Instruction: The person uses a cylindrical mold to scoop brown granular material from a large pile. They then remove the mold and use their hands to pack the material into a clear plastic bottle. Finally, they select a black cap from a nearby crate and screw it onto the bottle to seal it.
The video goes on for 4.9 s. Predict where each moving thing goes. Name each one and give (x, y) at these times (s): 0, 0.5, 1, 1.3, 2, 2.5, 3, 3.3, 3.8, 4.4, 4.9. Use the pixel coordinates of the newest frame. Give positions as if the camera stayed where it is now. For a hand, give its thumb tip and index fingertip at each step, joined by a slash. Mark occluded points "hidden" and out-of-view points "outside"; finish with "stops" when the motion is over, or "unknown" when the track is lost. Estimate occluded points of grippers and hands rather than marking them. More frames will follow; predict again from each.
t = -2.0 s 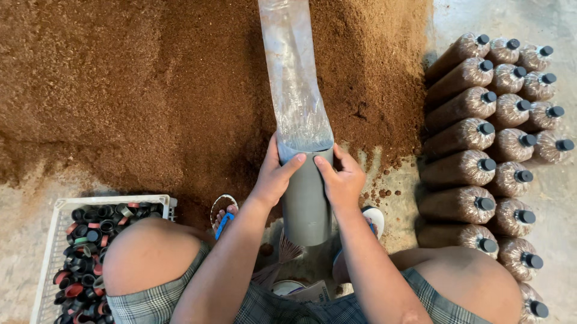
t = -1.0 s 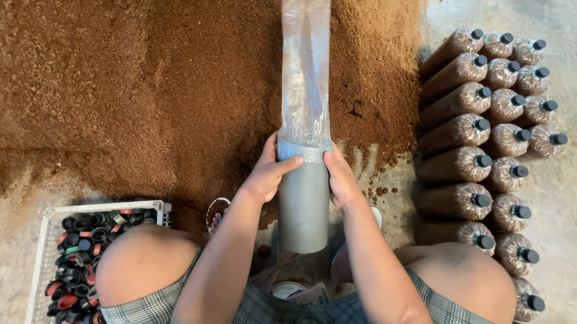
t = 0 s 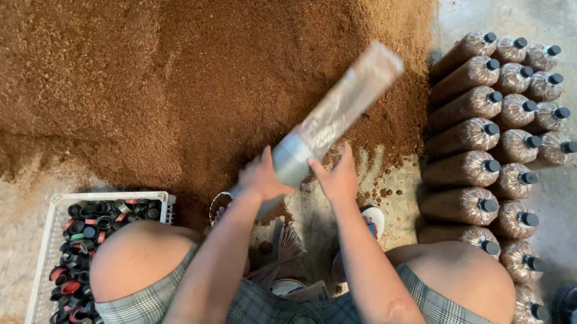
gray cylindrical pipe mold: (279, 171) (268, 162) (290, 195) (291, 181) (288, 147) (293, 134) (304, 133) (317, 137) (321, 138) (291, 188) (279, 168)
clear plastic bag: (347, 101) (315, 219) (306, 255) (305, 238) (311, 202) (307, 212) (302, 210) (302, 216) (301, 224) (301, 233) (297, 223)
left hand: (296, 190)/(268, 147) (275, 168)/(288, 157) (306, 224)/(277, 214) (304, 211)/(281, 200) (308, 168)/(294, 175) (308, 165)/(290, 161) (313, 183)/(281, 149) (314, 183)/(280, 142) (317, 186)/(284, 146) (307, 203)/(284, 219) (290, 189)/(269, 204)
right hand: (310, 158)/(347, 143) (282, 202)/(292, 158) (287, 218)/(308, 207) (287, 201)/(310, 194) (288, 164)/(302, 161) (290, 159)/(306, 145) (336, 139)/(317, 133) (348, 135)/(324, 126) (359, 143)/(325, 131) (301, 203)/(300, 217) (289, 181)/(300, 189)

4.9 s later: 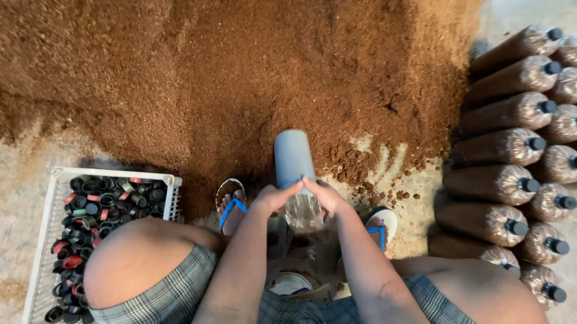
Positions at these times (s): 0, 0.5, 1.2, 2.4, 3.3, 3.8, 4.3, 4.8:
gray cylindrical pipe mold: (295, 160) (296, 134) (314, 119) (347, 158) (316, 187) (320, 141) (319, 129) (328, 102)
clear plastic bag: (307, 221) (309, 205) (317, 202) hidden (318, 235) (322, 202) (318, 195) (321, 174)
left hand: (305, 187)/(280, 197) (307, 155)/(293, 171) (321, 140)/(302, 146) (340, 211)/(310, 156) (329, 208)/(304, 211) (329, 159)/(305, 175) (332, 143)/(315, 157) (334, 135)/(310, 133)
right hand: (304, 176)/(314, 182) (296, 147)/(307, 156) (316, 144)/(323, 139) (385, 152)/(358, 139) (322, 203)/(314, 224) (321, 154)/(326, 172) (326, 150)/(336, 158) (326, 129)/(336, 118)

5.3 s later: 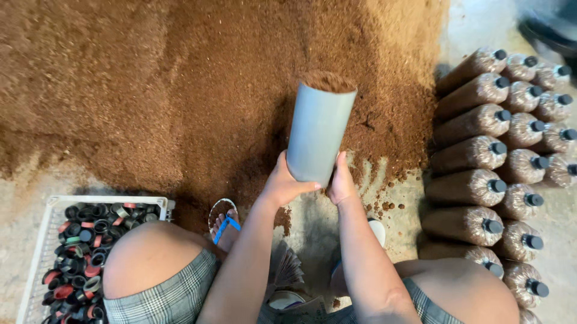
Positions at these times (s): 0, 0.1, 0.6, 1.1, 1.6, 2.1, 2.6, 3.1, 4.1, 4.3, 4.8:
gray cylindrical pipe mold: (319, 131) (323, 137) (330, 163) (309, 163) (288, 194) (289, 156) (295, 142) (313, 122) (331, 161) (343, 160) (313, 170)
clear plastic bag: hidden hidden hidden (301, 237) (300, 242) (297, 219) (298, 207) (299, 191) hidden hidden hidden
left hand: (321, 184)/(289, 149) (320, 193)/(288, 153) (325, 216)/(295, 166) (321, 212)/(291, 187) (304, 210)/(283, 226) (298, 174)/(281, 192) (307, 156)/(290, 168) (317, 150)/(300, 148) (327, 217)/(294, 167) (334, 221)/(296, 169) (317, 223)/(283, 183)
right hand: (341, 148)/(325, 138) (349, 147)/(325, 139) (362, 155)/(336, 148) (325, 171)/(322, 167) (289, 205)/(296, 220) (288, 167)/(302, 181) (303, 158)/(314, 167) (312, 149)/(320, 143) (374, 160)/(337, 151) (384, 158)/(344, 147) (343, 171)/(320, 168)

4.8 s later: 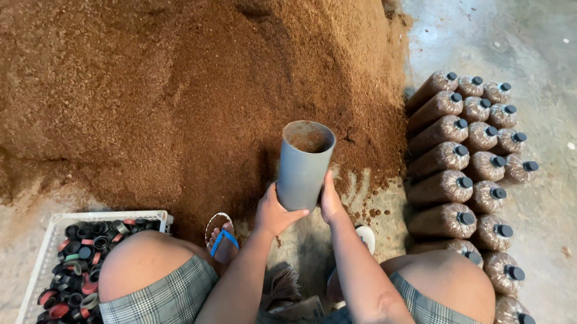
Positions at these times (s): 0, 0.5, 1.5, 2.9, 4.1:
gray cylindrical pipe mold: (304, 168) (283, 185) (273, 185) (304, 141) (304, 176)
clear plastic bag: hidden (297, 245) (292, 239) (294, 202) hidden
left hand: (310, 214)/(278, 183) (298, 205)/(281, 227) (283, 200)/(269, 219) (304, 157)/(293, 165) (309, 217)/(280, 185)
right hand: (329, 164)/(310, 168) (292, 203)/(302, 211) (284, 203)/(294, 220) (305, 162)/(311, 165) (324, 175)/(315, 186)

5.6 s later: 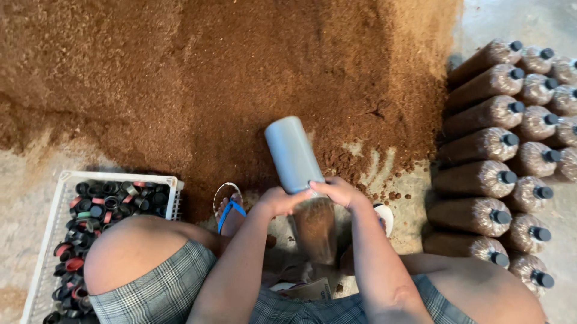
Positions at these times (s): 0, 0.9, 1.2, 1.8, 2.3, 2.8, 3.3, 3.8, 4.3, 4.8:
gray cylindrical pipe mold: (294, 156) (274, 128) (280, 122) (317, 103) (329, 120) (357, 111) (332, 139) (328, 149) (309, 132) (277, 154)
clear plastic bag: (316, 229) (293, 201) (296, 190) (301, 174) (304, 186) hidden hidden hidden hidden (312, 219)
left hand: (315, 195)/(295, 215) (284, 152)/(269, 166) (292, 146)/(277, 160) (312, 134)/(300, 137) (320, 171)/(295, 136) (334, 177)/(302, 125) (324, 190)/(295, 149) (320, 199)/(293, 157) (321, 184)/(292, 166) (304, 179)/(289, 197)
right hand: (308, 184)/(312, 185) (282, 147)/(288, 154) (291, 140)/(295, 148) (315, 136)/(326, 132) (356, 135)/(332, 130) (396, 123)/(359, 105) (349, 137)/(336, 139) (349, 146)/(330, 154) (346, 150)/(324, 149) (286, 167)/(297, 173)

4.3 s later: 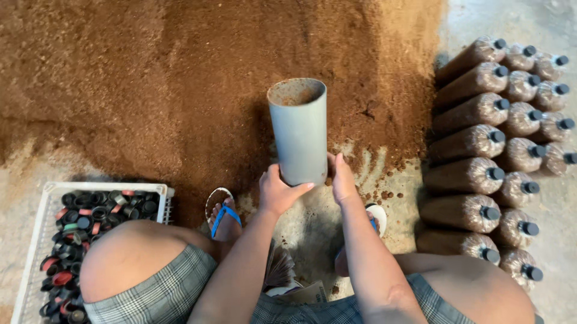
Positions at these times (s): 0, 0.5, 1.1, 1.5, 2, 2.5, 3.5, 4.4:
gray cylindrical pipe mold: (299, 133) (268, 156) (243, 128) (245, 114) (300, 119) (332, 113) (316, 153) (294, 140)
clear plastic bag: hidden (305, 221) (271, 193) (267, 183) (280, 187) hidden hidden (306, 216)
left hand: (313, 185)/(283, 168) (296, 181)/(281, 199) (257, 149)/(250, 165) (264, 142)/(254, 150) (297, 169)/(266, 133) (321, 183)/(288, 136) (306, 196)/(279, 164) (309, 177)/(285, 181)
right hand: (337, 151)/(315, 150) (277, 169)/(289, 174) (253, 146)/(263, 152) (257, 137)/(264, 138) (328, 121)/(302, 117) (383, 114)/(337, 98) (333, 146)/(318, 143) (296, 173)/(305, 157)

